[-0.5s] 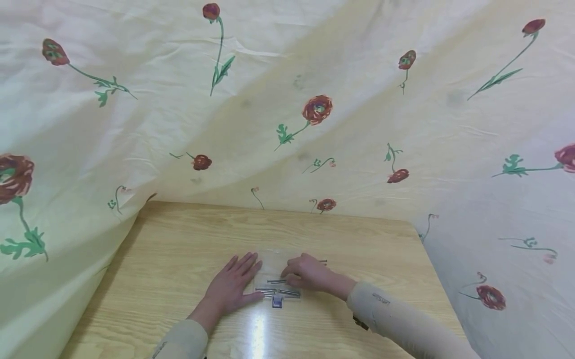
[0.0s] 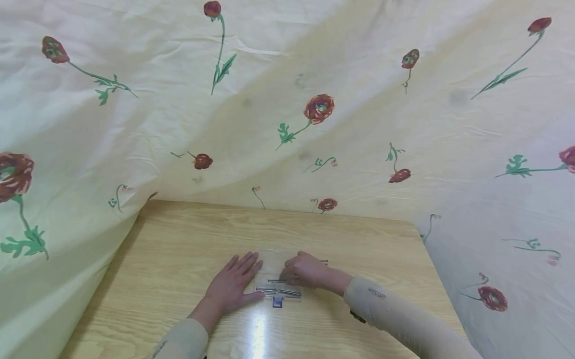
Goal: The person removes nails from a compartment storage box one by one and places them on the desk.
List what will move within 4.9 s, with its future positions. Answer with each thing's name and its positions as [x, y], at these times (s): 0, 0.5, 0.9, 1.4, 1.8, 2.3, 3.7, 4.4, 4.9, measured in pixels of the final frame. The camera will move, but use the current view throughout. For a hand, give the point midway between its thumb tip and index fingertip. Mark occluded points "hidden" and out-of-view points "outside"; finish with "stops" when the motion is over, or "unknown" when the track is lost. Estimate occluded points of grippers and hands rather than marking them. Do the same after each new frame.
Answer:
dark metal nail: [278, 280] [277, 280] [277, 281] [279, 280] [292, 256] [317, 254] [315, 275] hidden hidden
right hand: [292, 283] [290, 283] [290, 282] [291, 279] [303, 258] [327, 255] [324, 273] [295, 267] [288, 271]

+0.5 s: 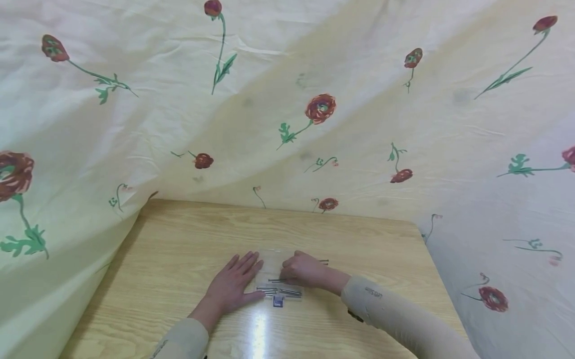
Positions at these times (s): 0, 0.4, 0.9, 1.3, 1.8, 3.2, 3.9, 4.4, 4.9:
dark metal nail: [278, 280] [278, 281] [280, 280] [292, 256] [318, 254] [316, 275] hidden hidden hidden
right hand: [291, 283] [291, 281] [292, 279] [304, 258] [328, 255] [325, 273] [296, 267] [289, 271] [287, 273]

